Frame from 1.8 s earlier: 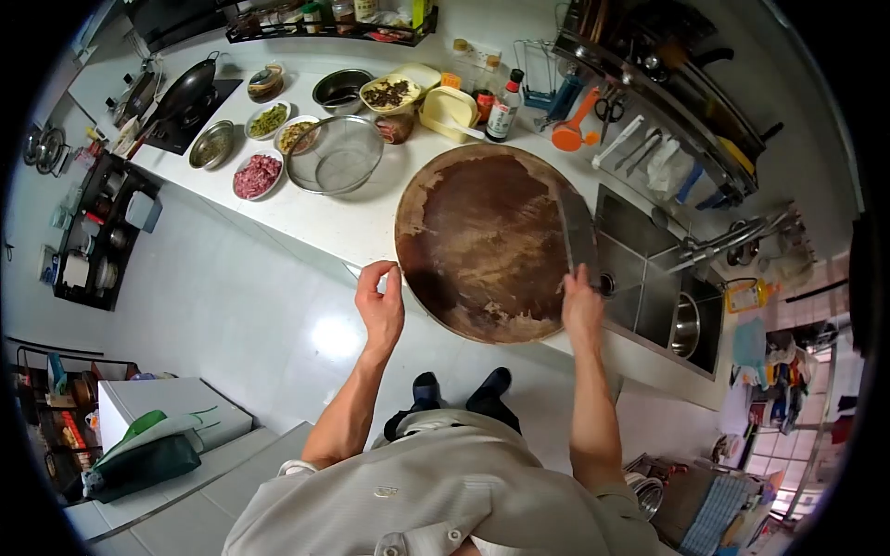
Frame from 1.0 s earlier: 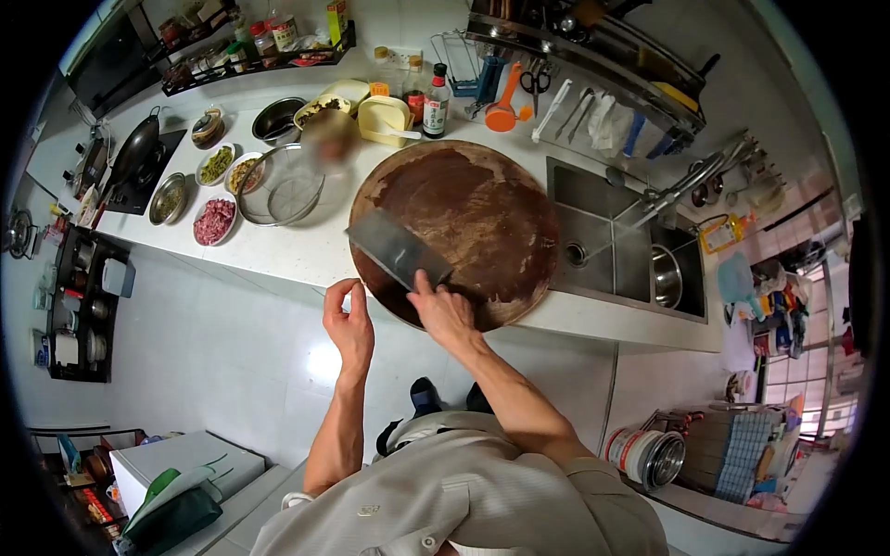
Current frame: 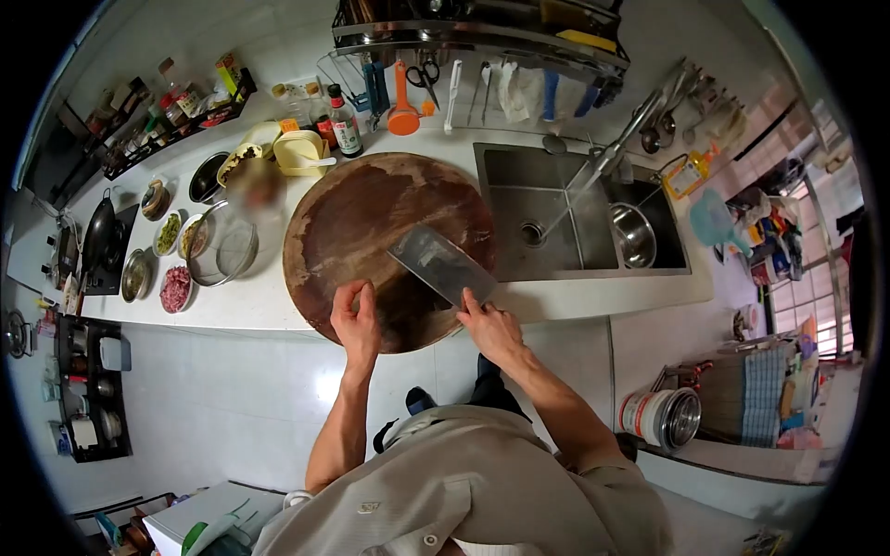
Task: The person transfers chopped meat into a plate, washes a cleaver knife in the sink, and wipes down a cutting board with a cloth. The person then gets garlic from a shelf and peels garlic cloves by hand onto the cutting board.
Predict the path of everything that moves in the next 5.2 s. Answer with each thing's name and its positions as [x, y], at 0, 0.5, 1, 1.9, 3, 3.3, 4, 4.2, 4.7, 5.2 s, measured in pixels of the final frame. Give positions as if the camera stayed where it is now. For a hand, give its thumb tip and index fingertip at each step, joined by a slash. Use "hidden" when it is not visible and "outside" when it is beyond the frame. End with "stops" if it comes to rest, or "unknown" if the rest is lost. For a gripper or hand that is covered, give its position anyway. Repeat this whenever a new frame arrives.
steel cleaver with wooden handle: [442, 267] [463, 267] [508, 211] [576, 213] [490, 225] [378, 329] [484, 231] [540, 221] [561, 202] [458, 198]
left hand: [367, 287]/[368, 285] [411, 277]/[409, 276] [421, 275]/[421, 275] [465, 255]/[464, 258] [354, 290]/[354, 290] [288, 292]/[293, 291] [306, 284]/[312, 285] [317, 281]/[321, 282] [355, 263]/[358, 265] [340, 265]/[340, 263]
right hand: [462, 318]/[471, 288] [491, 315]/[493, 287] [528, 255]/[532, 231] [574, 245]/[574, 247] [520, 282]/[522, 251] [420, 376]/[411, 348] [501, 282]/[510, 262] [547, 258]/[558, 246] [564, 228]/[571, 222] [478, 251]/[484, 230]

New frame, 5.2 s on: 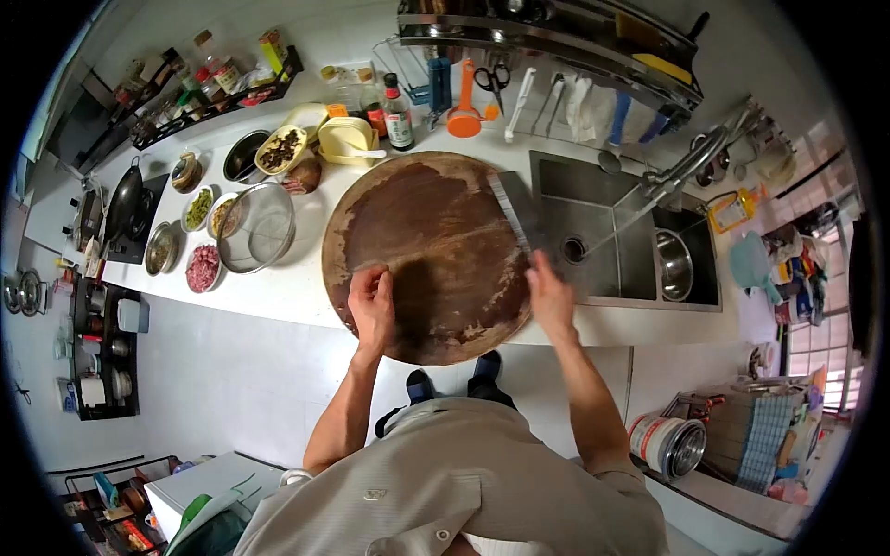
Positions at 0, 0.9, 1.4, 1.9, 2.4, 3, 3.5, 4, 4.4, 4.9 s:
steel cleaver with wooden handle: [516, 215] [515, 213] [609, 231] [612, 226] [412, 228] [376, 226] [529, 227] [494, 235] [449, 248] [580, 229]
left hand: [387, 274]/[386, 271] [369, 296]/[368, 292] [377, 299]/[377, 294] [400, 299]/[399, 292] [372, 298]/[370, 294] [334, 309]/[334, 303] [352, 306]/[351, 301] [371, 296]/[370, 290] [388, 297]/[388, 291] [377, 303]/[377, 298]
right hand: [529, 274]/[538, 252] [515, 259]/[521, 259] [603, 258]/[611, 259] [611, 244]/[606, 244] [433, 289]/[435, 267] [378, 274]/[390, 251] [519, 271]/[528, 258] [493, 282]/[496, 278] [452, 300]/[464, 278] [566, 254]/[575, 250]

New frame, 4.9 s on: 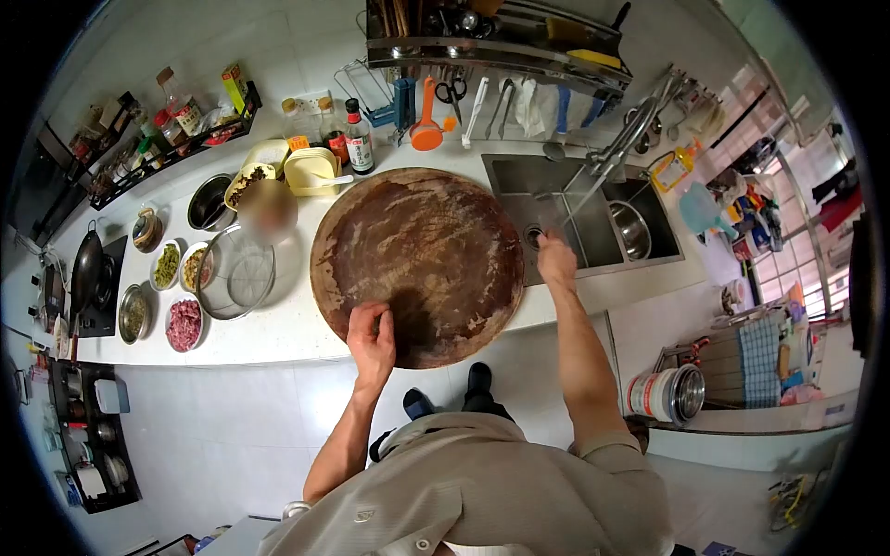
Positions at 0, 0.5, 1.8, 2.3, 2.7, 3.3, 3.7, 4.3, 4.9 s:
steel cleaver with wooden handle: [547, 213] [469, 280] [489, 262] [497, 249] [522, 235] [492, 261] [517, 239] [517, 232] [521, 223]
left hand: [386, 314]/[385, 309] [416, 300]/[414, 294] [418, 314]/[418, 309] [419, 313]/[419, 308] [419, 314]/[418, 308] [420, 313]/[420, 308] [420, 312]/[419, 308] [421, 310]/[422, 304] [453, 306]/[450, 301]
right hand: [539, 237]/[545, 232] [488, 331]/[495, 304] [506, 311]/[511, 282] [512, 294]/[520, 270] [534, 278]/[544, 256] [514, 303]/[520, 280] [526, 291]/[533, 273] [539, 289]/[538, 269] [552, 273]/[542, 252]

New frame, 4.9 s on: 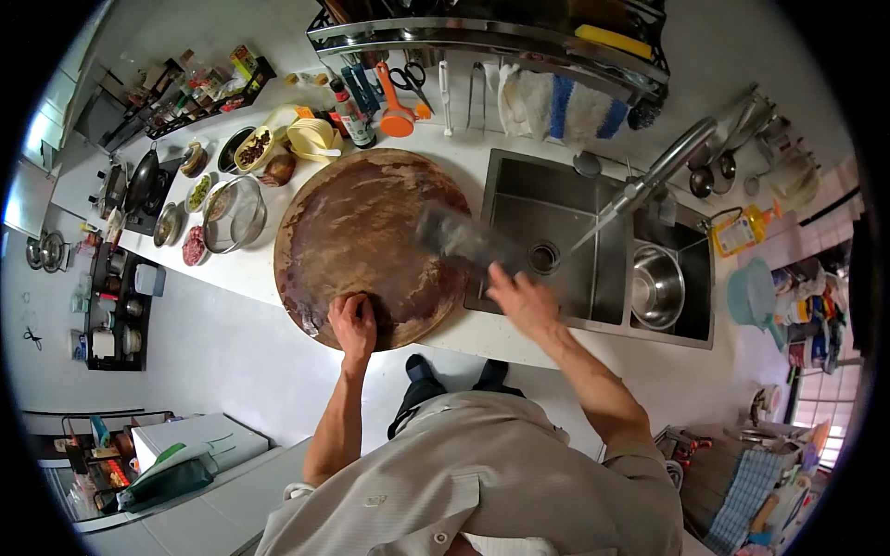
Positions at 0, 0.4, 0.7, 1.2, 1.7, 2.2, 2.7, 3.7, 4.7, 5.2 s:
steel cleaver with wooden handle: [470, 240] [442, 259] [434, 270] [516, 227] [569, 238] [579, 246] [586, 235] [587, 225] [547, 258] [547, 258]
left hand: [365, 304]/[364, 298] [364, 304]/[363, 299] [365, 303]/[363, 299] [365, 305]/[364, 300] [536, 286]/[536, 280] [577, 285]/[575, 279] [590, 270]/[581, 281] [597, 242]/[596, 247] [545, 270]/[542, 278] [547, 284]/[542, 287]
right hand: [486, 310]/[486, 281] [469, 306]/[471, 278] [470, 304]/[472, 276] [529, 281]/[540, 259] [570, 281]/[582, 266] [585, 283]/[584, 288] [562, 296]/[575, 274] [619, 214]/[612, 210] [605, 259]/[611, 254] [559, 121]/[573, 118]

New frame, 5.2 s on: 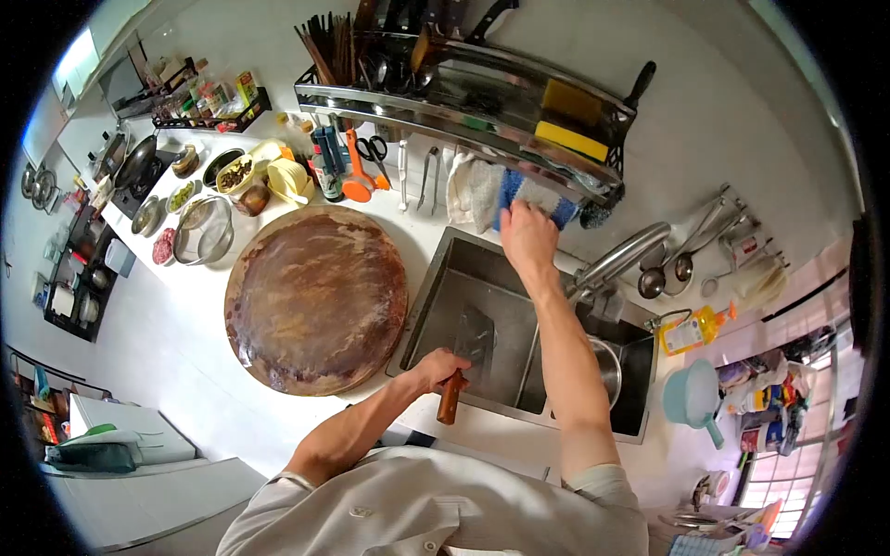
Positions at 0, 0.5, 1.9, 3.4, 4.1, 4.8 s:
steel cleaver with wooden handle: [473, 341] [465, 340] [477, 322] [440, 319] [449, 356] [275, 300]
blue and white striped cloth: [535, 200] [550, 201] [449, 360] [510, 345] [426, 348] [437, 283]
left hand: [467, 365]/[463, 366] [460, 364]/[454, 363] [456, 381]/[466, 365] [398, 369]/[392, 357] [387, 380]/[385, 376] [249, 364]/[237, 354]
right hand: [500, 213]/[517, 212] [549, 197]/[548, 200] [447, 361]/[444, 339] [551, 332]/[536, 326] [425, 383]/[423, 336] [449, 295]/[445, 271]

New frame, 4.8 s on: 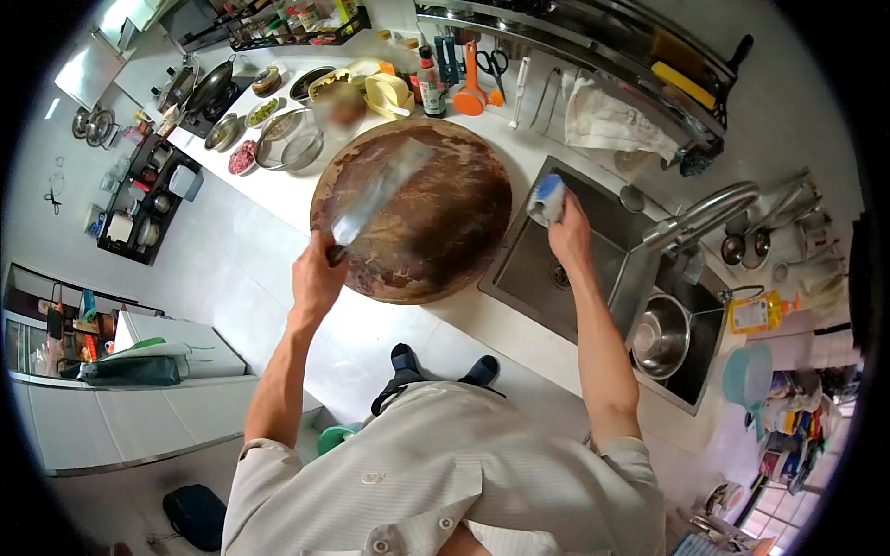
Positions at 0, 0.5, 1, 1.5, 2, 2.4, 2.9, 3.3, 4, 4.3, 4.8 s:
steel cleaver with wooden handle: [381, 190] [287, 187] [312, 178] [301, 182] [280, 190] [257, 201] [255, 219] [248, 217] [237, 224] [238, 222] [250, 204]
blue and white striped cloth: [547, 199] [397, 251] [433, 229] [354, 249] [411, 180] [426, 160] [312, 236] [423, 122] [381, 126] [298, 225] [327, 190]
left hand: [341, 256]/[330, 244] [274, 248]/[262, 247] [288, 235]/[278, 234] [285, 237]/[275, 236] [274, 243]/[264, 243] [257, 254]/[248, 257] [260, 269]/[249, 271] [251, 265]/[241, 268] [237, 267]/[229, 271] [239, 263]/[230, 267] [245, 247]/[236, 250]
right hand: [558, 211]/[557, 186] [373, 309]/[377, 274] [446, 232]/[447, 223] [348, 264]/[350, 258] [396, 198]/[396, 198] [439, 165]/[440, 163] [316, 241]/[321, 243] [421, 122]/[426, 122] [384, 123]/[390, 121] [305, 224]/[308, 225] [332, 200]/[334, 203]

